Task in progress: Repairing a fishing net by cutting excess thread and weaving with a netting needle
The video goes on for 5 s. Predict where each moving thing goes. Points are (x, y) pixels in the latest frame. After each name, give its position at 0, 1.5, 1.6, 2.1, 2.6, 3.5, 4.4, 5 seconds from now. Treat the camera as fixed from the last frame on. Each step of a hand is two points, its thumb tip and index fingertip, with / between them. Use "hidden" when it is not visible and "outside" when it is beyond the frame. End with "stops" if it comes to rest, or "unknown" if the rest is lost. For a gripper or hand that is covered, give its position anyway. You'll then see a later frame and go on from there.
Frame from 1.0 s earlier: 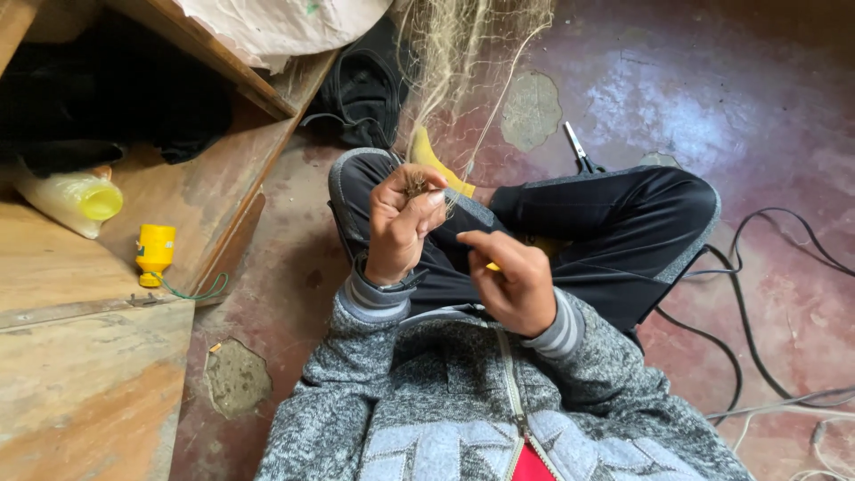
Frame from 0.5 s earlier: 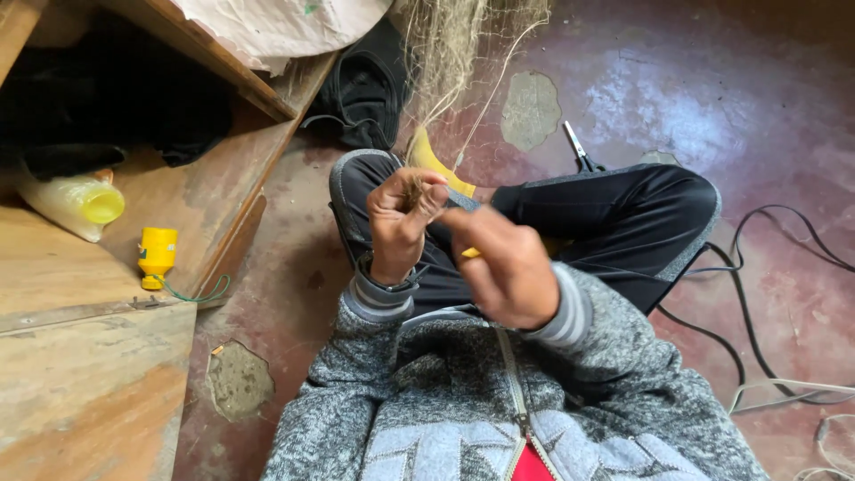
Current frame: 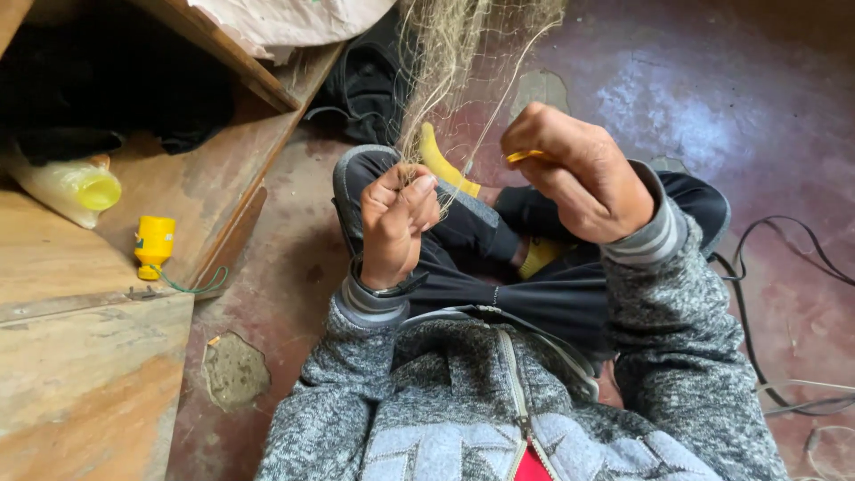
fishing net: (436, 80) (451, 82) (452, 82) (437, 82) (439, 85) (467, 90) (436, 86) (411, 59)
yellow netting needle: (525, 156) (469, 177) (489, 192) (597, 184) (536, 208) (542, 207) (515, 187) (480, 155)
left hand: (427, 181)/(433, 183) (439, 182)/(450, 183) (440, 180)/(453, 184) (422, 179)/(430, 183) (419, 184)/(431, 186) (460, 180)/(480, 192) (415, 165)/(437, 161) (383, 133)/(390, 150)
right hand: (531, 159)/(507, 162) (467, 183)/(460, 177) (503, 200)/(496, 189) (565, 197)/(571, 183) (513, 224)/(503, 220) (521, 219)/(514, 216) (494, 188)/(493, 187) (461, 155)/(463, 155)

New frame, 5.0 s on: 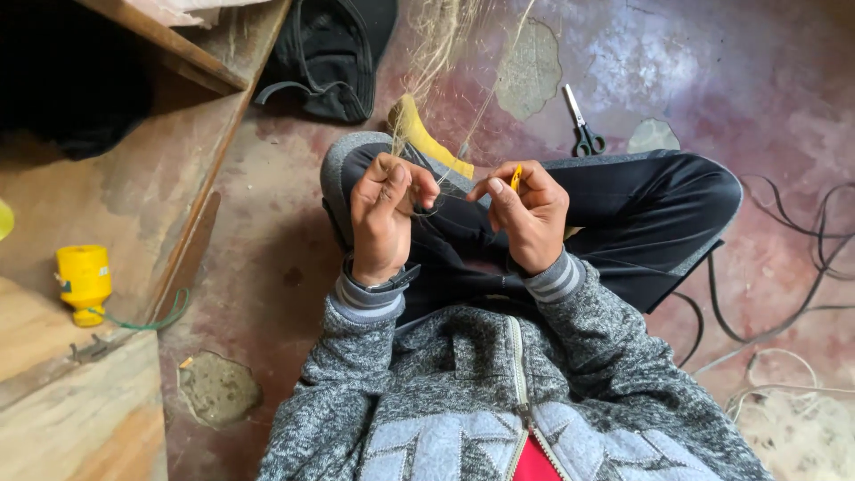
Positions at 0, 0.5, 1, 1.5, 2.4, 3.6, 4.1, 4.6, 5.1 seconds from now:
fishing net: (425, 67) (447, 58) (511, 80) (496, 97) (476, 94) (467, 101) (470, 109) (471, 120) (504, 89)
yellow netting needle: (516, 180) (524, 178) (592, 177) (621, 195) (530, 195) (549, 239) (687, 478) (666, 431) (666, 431)
left hand: (398, 167)/(406, 184) (419, 165)/(426, 175) (488, 201)/(493, 199) (475, 217)/(484, 207) (446, 224)/(460, 217) (427, 230)/(447, 226) (438, 247)/(455, 237) (440, 261)/(461, 246) (458, 245)/(478, 232)
right hand: (494, 182)/(493, 180) (506, 174)/(504, 172) (592, 179)/(588, 166) (626, 195)/(618, 181) (533, 190)/(528, 163) (566, 254)/(569, 232) outside (693, 108)/(697, 88) (599, 158)/(610, 134)

